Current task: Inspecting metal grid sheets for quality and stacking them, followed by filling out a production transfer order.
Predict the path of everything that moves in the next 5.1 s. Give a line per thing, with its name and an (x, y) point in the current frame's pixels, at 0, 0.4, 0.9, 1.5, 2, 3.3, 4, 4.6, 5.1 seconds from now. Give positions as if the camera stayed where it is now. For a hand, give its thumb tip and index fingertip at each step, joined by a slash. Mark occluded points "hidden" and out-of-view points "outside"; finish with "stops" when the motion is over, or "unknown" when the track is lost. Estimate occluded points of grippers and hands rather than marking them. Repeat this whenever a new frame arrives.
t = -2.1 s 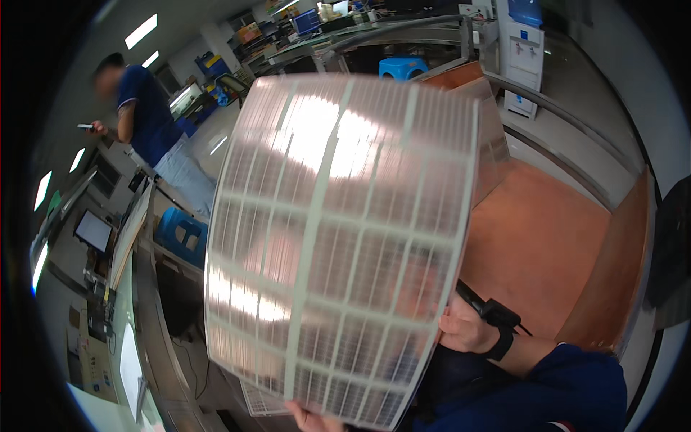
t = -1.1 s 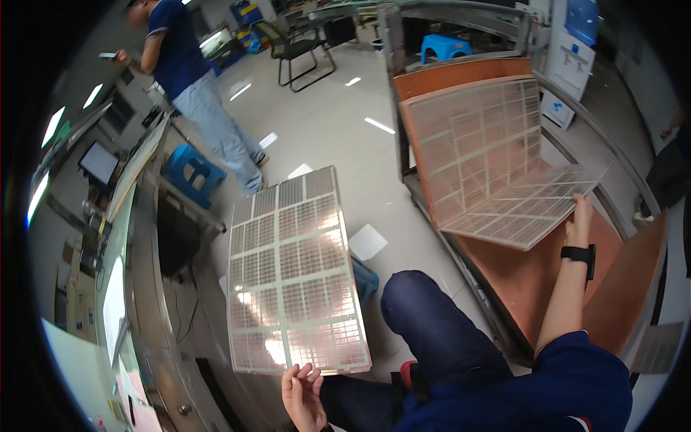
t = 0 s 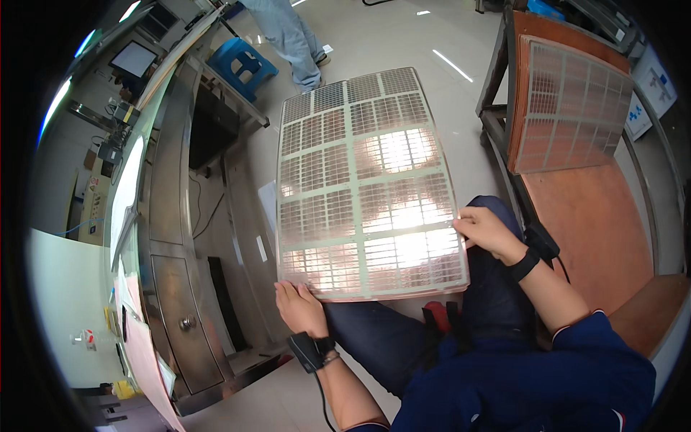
copper grid sheet: (360, 186) (368, 192) (374, 189) (391, 202) (400, 169) (432, 201) (470, 199) (434, 129) (440, 192)
left hand: (298, 287)/(280, 281) (301, 299)/(293, 294) (276, 290)/(274, 287) (299, 307)/(315, 307) (281, 353)/(301, 295) (282, 326)/(288, 310) (279, 322)/(290, 305) (216, 331)/(214, 311) (249, 279)/(252, 255)
right hand: (452, 223)/(446, 226) (470, 209)/(469, 214) (470, 188)/(457, 197) (514, 174)/(503, 180) (540, 174)/(524, 171) (593, 144)/(563, 135) (584, 157)/(561, 138) (575, 138)/(567, 125) (568, 130)/(557, 135)

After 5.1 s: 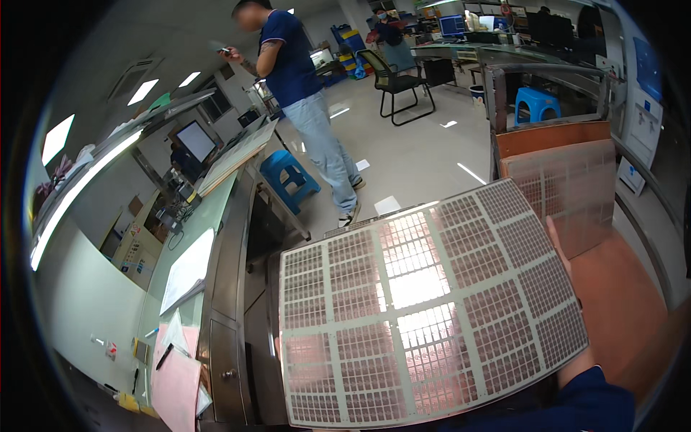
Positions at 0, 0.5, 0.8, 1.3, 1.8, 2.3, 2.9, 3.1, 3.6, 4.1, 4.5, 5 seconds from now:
copper grid sheet: (426, 306) (406, 294) (391, 284) (413, 302) (420, 304) (397, 255) (420, 278) (420, 280) (460, 204) (605, 270) (600, 281) (555, 206)
left hand: (287, 358)/(292, 342) (345, 367)/(353, 351) (376, 369)/(368, 354) (356, 378)/(350, 360) (349, 389)/(346, 369) (346, 389)/(358, 367) (324, 392)/(334, 383) (322, 389)/(332, 383) (374, 352)/(392, 334) (372, 353)/(377, 335) (336, 370)/(339, 357) (315, 379)/(313, 372)
right hand: (542, 235)/(533, 243) (515, 269)/(502, 271) (503, 282)/(488, 279) (518, 271)/(509, 273) (508, 253)/(492, 253) (493, 278)/(481, 264) (548, 276)/(537, 257) (548, 280)/(536, 260) (567, 293)/(562, 259) (661, 286)/(664, 269) (640, 275)/(640, 264) (514, 244)/(510, 232)

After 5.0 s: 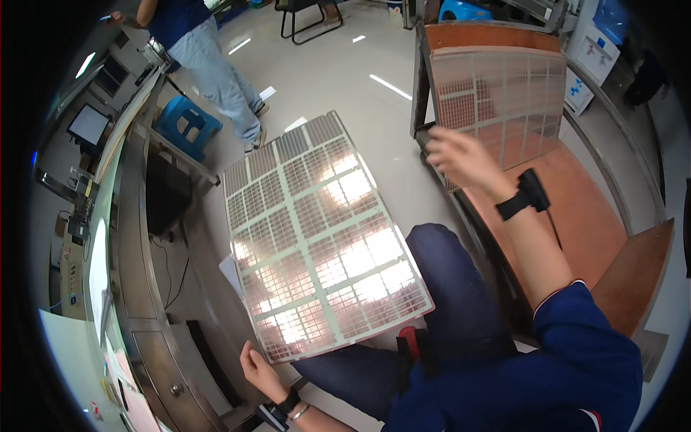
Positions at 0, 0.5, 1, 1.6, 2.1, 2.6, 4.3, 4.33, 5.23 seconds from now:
copper grid sheet: (313, 235) (322, 241) (322, 240) (346, 230) (329, 207) (339, 139) (354, 242) (353, 243) (356, 269)
paper form in clear plastic sleeve: (219, 299) (219, 299) (219, 299) (256, 279) (224, 281) (252, 302) hidden hidden hidden
left hand: (252, 350)/(248, 342) (261, 342)/(276, 350) (262, 336)/(276, 343) (247, 306)/(256, 306) (244, 306)/(249, 299) (274, 297)/(285, 292) (250, 371)/(261, 355) (249, 372)/(260, 356) (230, 348)/(242, 319)
right hand: (446, 146)/(439, 132) (395, 205)/(390, 210) (407, 191)/(398, 199) (414, 185)/(403, 194) (441, 171)/(423, 174) (496, 146)/(472, 147) (521, 173)/(501, 168) (519, 172)/(500, 168) (487, 106)/(463, 102)

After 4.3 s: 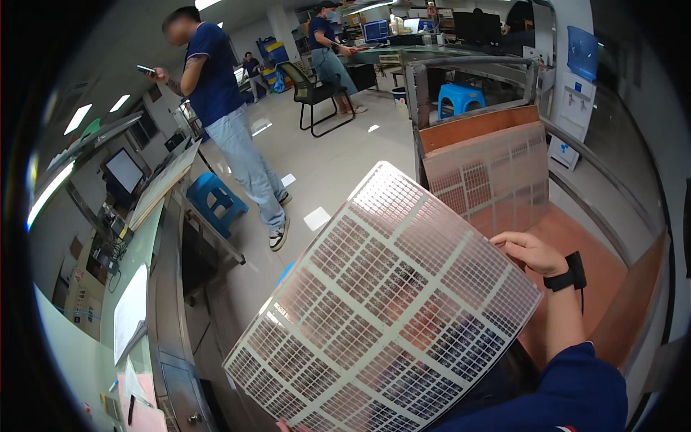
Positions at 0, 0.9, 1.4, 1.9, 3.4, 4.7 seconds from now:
copper grid sheet: (383, 313) (384, 336) (378, 331) (341, 299) (349, 301) (551, 207)
paper form in clear plastic sleeve: hidden hidden hidden (297, 384) hidden (321, 328)
left hand: (280, 421)/(291, 410) (273, 392)/(287, 370) (273, 410)/(286, 385) (325, 380)/(320, 364) (324, 402)/(318, 386) (362, 355)/(359, 338)
right hand: (505, 246)/(492, 246) (478, 201)/(460, 201) (485, 235)/(468, 241) (484, 240)/(459, 238) (469, 265)/(460, 279) (621, 237)/(612, 223)

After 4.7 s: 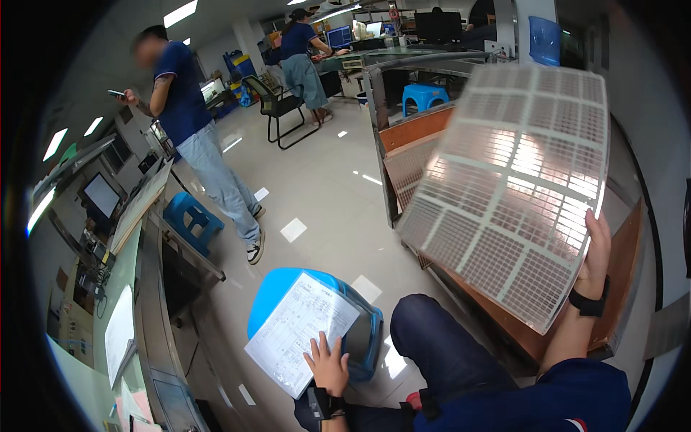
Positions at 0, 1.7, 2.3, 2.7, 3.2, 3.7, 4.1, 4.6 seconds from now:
copper grid sheet: (513, 189) (446, 181) hidden hidden hidden hidden hidden hidden
stack of copper grid sheets: hidden (440, 172) (458, 157) (465, 164) (474, 167) (478, 160) (483, 163) (485, 166)
paper form in clear plastic sleeve: (301, 333) (303, 287) stops
left hand: (344, 356)/(339, 339) (354, 233)/(358, 231) (371, 172)/(369, 182) (379, 170)/(385, 183) (400, 174)/(401, 180) (410, 173)/(411, 180) (414, 180)/(410, 188) (417, 184)/(408, 194)
right hand: (590, 209)/(578, 196) (452, 134)/(449, 131) (506, 125)/(510, 129) (503, 123)/(506, 127) (514, 124)/(514, 128) (454, 144)/(455, 151) (455, 147)/(457, 156) (460, 153)/(461, 160)

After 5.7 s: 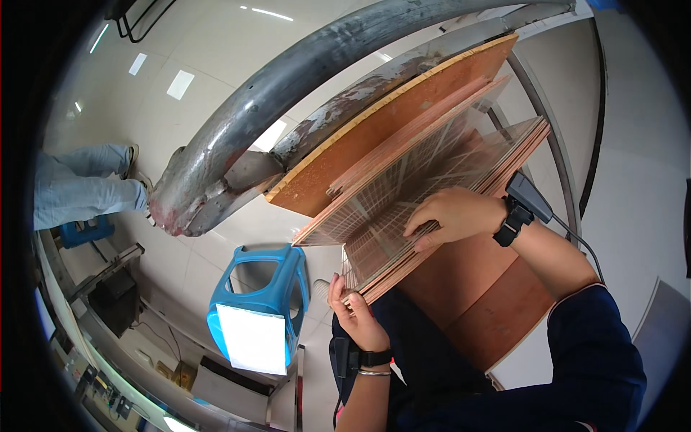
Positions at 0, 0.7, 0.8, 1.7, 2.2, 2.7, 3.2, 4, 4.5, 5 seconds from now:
stack of copper grid sheets: (445, 214) (445, 212) (445, 213) (443, 214) (442, 216) (443, 213) (411, 163) (411, 163) hidden hidden
paper form in clear plastic sleeve: (253, 340) (253, 340) (253, 340) (253, 340) (253, 340) (253, 340) (253, 340) (250, 354) outside outside
left hand: (350, 296)/(342, 279) (353, 296)/(333, 280) (353, 297)/(331, 280) (356, 296)/(345, 280) (356, 298)/(341, 280) (358, 297)/(341, 279) (345, 316)/(331, 305) (320, 421)/(316, 414) outside outside
right hand: (421, 252)/(414, 232) (419, 253)/(415, 234) (419, 253)/(413, 233) (426, 252)/(420, 234) (429, 260)/(420, 235) (432, 256)/(422, 233) (437, 213)/(422, 192) (279, 301)/(280, 296) outside outside

